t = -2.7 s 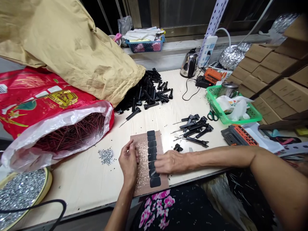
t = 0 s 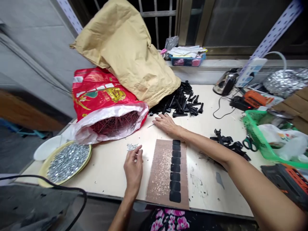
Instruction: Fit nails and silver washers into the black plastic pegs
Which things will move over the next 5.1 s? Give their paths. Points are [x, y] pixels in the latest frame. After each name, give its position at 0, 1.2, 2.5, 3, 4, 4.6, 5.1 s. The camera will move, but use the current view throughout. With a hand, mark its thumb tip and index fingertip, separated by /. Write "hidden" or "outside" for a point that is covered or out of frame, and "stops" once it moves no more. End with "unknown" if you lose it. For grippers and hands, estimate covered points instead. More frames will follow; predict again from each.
black plastic peg with nail: [159, 120] [149, 148] [151, 155] [155, 154] [159, 154] [160, 156] [204, 151]
left hand: [142, 152]/[142, 148] [128, 148]/[126, 150] [138, 150]/[136, 147] [143, 149]/[141, 147] [146, 148]/[145, 147] [149, 149]/[147, 148] [159, 149]/[155, 142]
right hand: [157, 125]/[155, 125] [148, 147]/[144, 146] [149, 152]/[145, 151] [151, 152]/[150, 151] [154, 150]/[154, 152] [154, 151]/[155, 152] [175, 145]/[174, 144]

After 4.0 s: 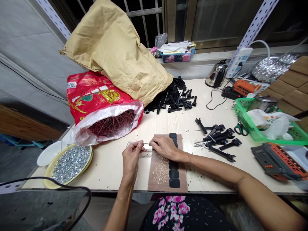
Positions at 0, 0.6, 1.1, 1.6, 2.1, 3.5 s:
black plastic peg with nail: [154, 145] [155, 146] [194, 138] [200, 135] [198, 152] hidden
left hand: [144, 143]/[143, 142] [146, 143]/[145, 143] [155, 142]/[152, 136] [159, 142]/[155, 138] [158, 143]/[155, 139] [208, 122]/[197, 124]
right hand: [151, 143]/[152, 146] [151, 145]/[152, 146] [170, 137]/[170, 137] [179, 143]/[180, 146] [176, 153]/[178, 156] [244, 144]/[243, 145]

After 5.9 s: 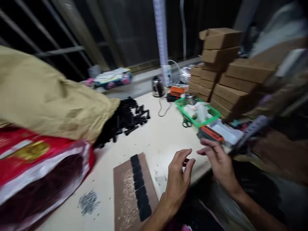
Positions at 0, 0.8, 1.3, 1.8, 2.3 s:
bunch of black plastic pegs: hidden [107, 155] [106, 154] [98, 157] [107, 150]
left hand: [192, 160]/[193, 151] [111, 151]/[116, 153] [111, 145]/[115, 144] [101, 151]/[102, 150] [113, 145]/[113, 143]
right hand: [206, 150]/[202, 141] [117, 151]/[118, 152] [117, 137]/[117, 138] [106, 140]/[104, 128] [116, 135]/[116, 135]

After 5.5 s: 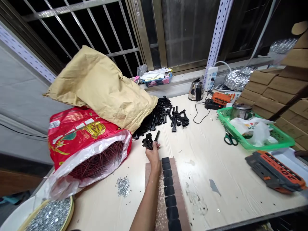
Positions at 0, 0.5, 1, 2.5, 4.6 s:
bunch of black plastic pegs: [149, 142] [144, 143] [150, 141] [82, 217] [69, 223]
left hand: [156, 140]/[155, 142] [149, 138]/[147, 138] [157, 137]/[154, 136] [97, 208]/[99, 200] [86, 211]/[83, 206]

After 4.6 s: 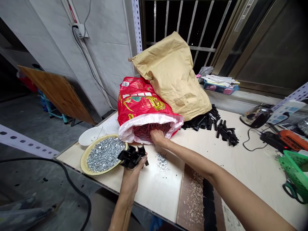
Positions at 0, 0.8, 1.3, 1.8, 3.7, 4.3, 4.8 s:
bunch of black plastic pegs: [133, 157] [146, 157] [144, 156] [140, 157] [138, 155] [149, 153] [150, 156]
long reddish nail: hidden [153, 140] [145, 140] hidden hidden hidden hidden
left hand: [147, 158]/[140, 152] [157, 161]/[154, 156] [153, 161]/[151, 156] [152, 158]/[149, 153] [151, 158]/[148, 155] [160, 159]/[157, 157] [152, 161]/[150, 155]
right hand: [151, 137]/[150, 137] [150, 149]/[150, 147] [143, 146]/[147, 147] [149, 132]/[149, 133] [145, 125]/[145, 122] [162, 135]/[164, 124] [150, 146]/[148, 139]

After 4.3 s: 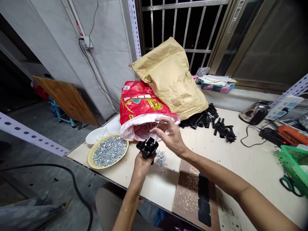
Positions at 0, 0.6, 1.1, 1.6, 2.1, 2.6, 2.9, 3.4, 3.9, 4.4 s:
bunch of black plastic pegs: [148, 148] [149, 151] [140, 151] [135, 149] [147, 146] [163, 145] [172, 138] [196, 129] [198, 128] [201, 125]
long reddish nail: hidden hidden hidden hidden [162, 129] [168, 135] hidden hidden hidden hidden
left hand: [157, 153]/[155, 152] [151, 156]/[149, 150] [148, 154]/[145, 154] [146, 152]/[143, 150] [157, 151]/[153, 145] [175, 152]/[171, 146] [187, 145]/[180, 139] [197, 129]/[191, 127] [203, 131]/[196, 123] [204, 129]/[197, 122]
right hand: [156, 130]/[157, 120] [147, 140]/[144, 134] [152, 129]/[152, 130] [147, 125]/[148, 127] [163, 130]/[163, 120] [170, 139]/[164, 134] [193, 133]/[185, 125] [207, 132]/[200, 125] [205, 130]/[197, 129] [207, 131]/[202, 130]

